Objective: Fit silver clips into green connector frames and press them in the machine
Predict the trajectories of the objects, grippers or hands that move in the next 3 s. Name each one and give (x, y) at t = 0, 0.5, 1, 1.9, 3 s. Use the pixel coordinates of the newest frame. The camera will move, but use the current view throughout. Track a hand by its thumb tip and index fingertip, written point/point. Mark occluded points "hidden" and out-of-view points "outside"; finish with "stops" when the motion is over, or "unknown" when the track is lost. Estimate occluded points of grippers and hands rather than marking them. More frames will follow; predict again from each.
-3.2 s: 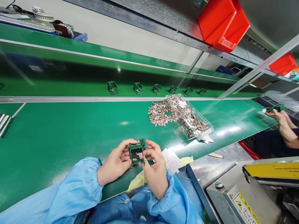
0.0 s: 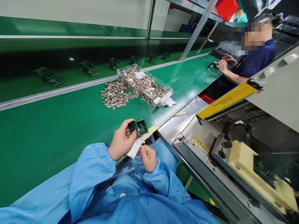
green connector frame: (138, 128) (135, 128) (138, 133) (167, 161) (177, 161)
green connector frame: (266, 169) (266, 169) (266, 169) (266, 169) (276, 173)
small silver clip: (143, 143) (146, 146) (142, 136) hidden hidden
left hand: (139, 131)/(136, 122) (135, 131)/(133, 122) (135, 136)/(136, 125) (159, 161)/(165, 140) (174, 168)/(181, 149)
right hand: (141, 146)/(138, 155) (148, 147)/(144, 148) (142, 135)/(141, 135) (173, 190)/(178, 150) outside/(298, 170)

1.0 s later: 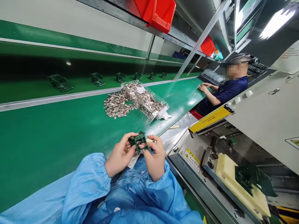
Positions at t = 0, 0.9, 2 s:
green connector frame: (138, 142) (166, 168) (173, 171)
left hand: (136, 146)/(137, 135) (159, 168)/(164, 150) (170, 177)/(176, 159)
right hand: (143, 145)/(141, 145) (172, 193)/(176, 158) (266, 192)/(264, 177)

